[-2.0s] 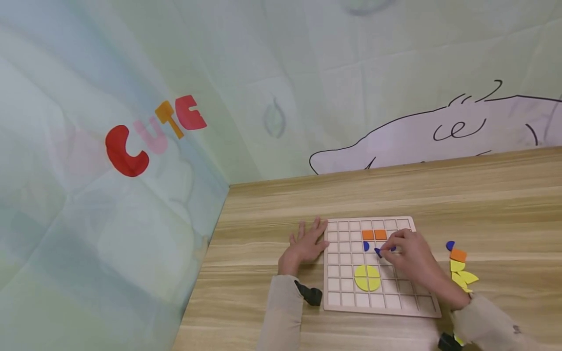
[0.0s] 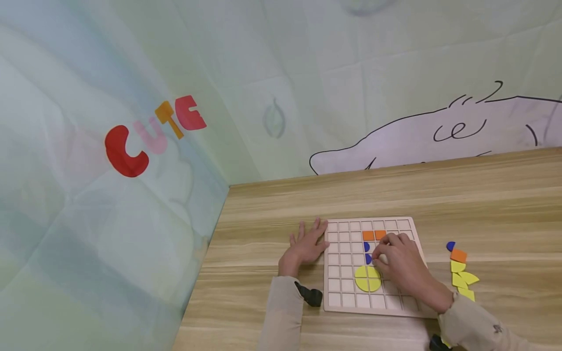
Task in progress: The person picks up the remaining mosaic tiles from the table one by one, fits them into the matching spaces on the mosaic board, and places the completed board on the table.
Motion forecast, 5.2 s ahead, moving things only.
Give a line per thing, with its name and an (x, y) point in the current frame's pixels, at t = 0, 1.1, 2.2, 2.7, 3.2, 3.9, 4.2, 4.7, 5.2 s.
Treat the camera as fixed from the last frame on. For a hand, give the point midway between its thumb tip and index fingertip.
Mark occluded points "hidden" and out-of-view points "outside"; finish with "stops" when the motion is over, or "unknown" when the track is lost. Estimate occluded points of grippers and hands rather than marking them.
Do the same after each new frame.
yellow quarter-circle tile: (458, 266) hidden hidden hidden hidden (451, 260) (440, 251) (408, 253) (388, 270)
right hand: (361, 260) (391, 253) (442, 263) (445, 262) (445, 266) (433, 259) (423, 251) (394, 255) (375, 269)

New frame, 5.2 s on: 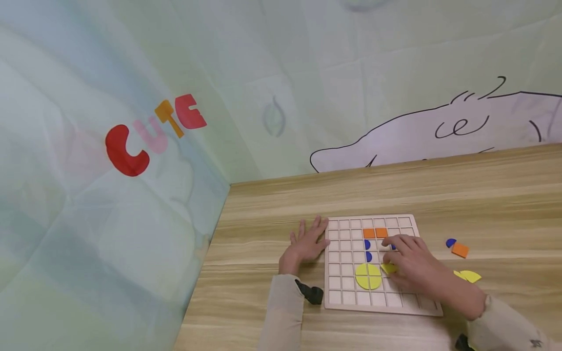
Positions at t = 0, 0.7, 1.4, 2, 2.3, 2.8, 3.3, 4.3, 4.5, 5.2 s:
yellow quarter-circle tile: (458, 278) (458, 278) (458, 278) (458, 278) (458, 278) (458, 278) (458, 278) (452, 274) (448, 270) (423, 258)
right hand: (376, 267) (373, 270) (374, 270) (376, 271) (381, 266) (412, 259) (445, 273) (439, 272) (434, 267) (413, 255)

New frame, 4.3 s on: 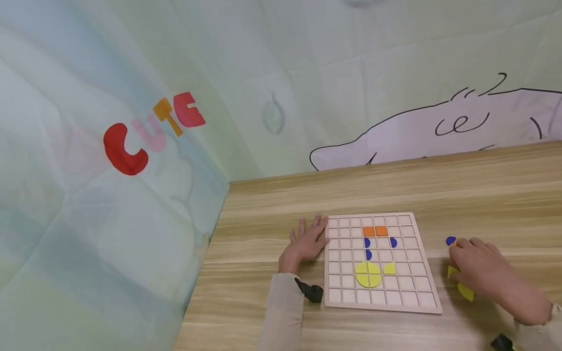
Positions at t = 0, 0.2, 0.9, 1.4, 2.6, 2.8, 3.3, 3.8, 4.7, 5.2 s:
yellow quarter-circle tile: (452, 272) (448, 268) (423, 256) (408, 264) (402, 269) stops
yellow quarter-circle tile: (466, 292) (466, 292) (466, 292) (466, 292) (466, 292) (466, 292) (466, 292) (466, 290) (458, 284) (426, 265)
right hand: (439, 270) (434, 265) (412, 253) (397, 261) (394, 259) (408, 252) (450, 281) (452, 288) (448, 286) (419, 268)

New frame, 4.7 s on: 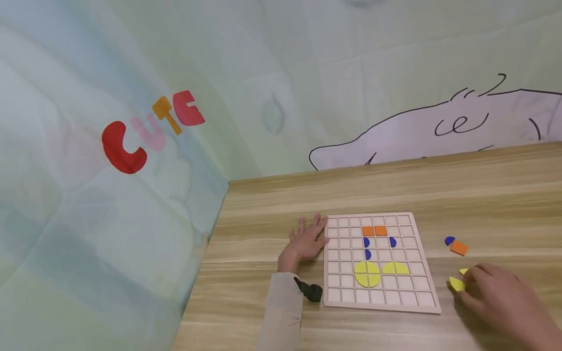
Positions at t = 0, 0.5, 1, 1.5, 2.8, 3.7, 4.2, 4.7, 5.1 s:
yellow quarter-circle tile: (457, 284) (425, 265) (401, 265) (391, 276) stops
right hand: (447, 286) (418, 268) (396, 267) (381, 279) (378, 281) (452, 272) (455, 271) stops

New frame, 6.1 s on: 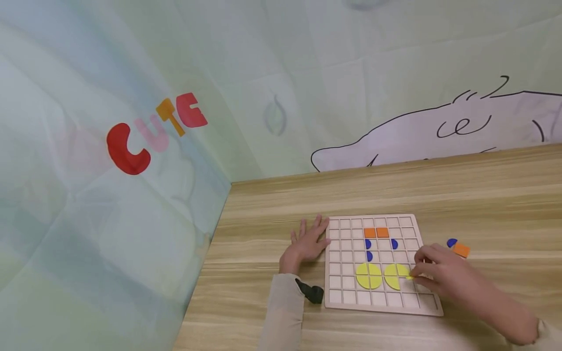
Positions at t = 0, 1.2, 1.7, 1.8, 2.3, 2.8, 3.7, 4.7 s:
blue semicircle tile: (451, 243) (451, 243) (451, 243) (451, 243) (451, 243) (451, 242) (447, 241) (441, 235)
right hand: (400, 277) (396, 282) (397, 282) (397, 282) (407, 269) (436, 244) (435, 241) (429, 234)

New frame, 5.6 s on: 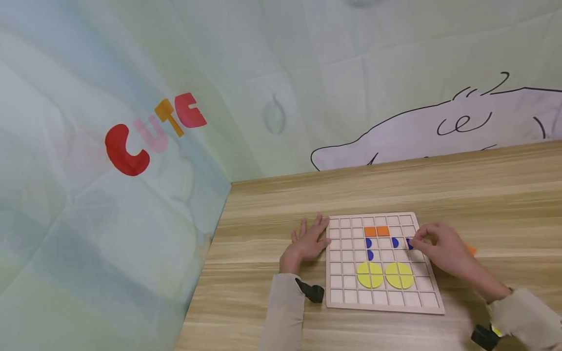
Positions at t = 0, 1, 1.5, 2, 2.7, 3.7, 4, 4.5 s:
blue semicircle tile: (409, 244) (398, 253) stops
right hand: (399, 241) (389, 251) (391, 254) (390, 255) (391, 251) (429, 244) (438, 248) (451, 251)

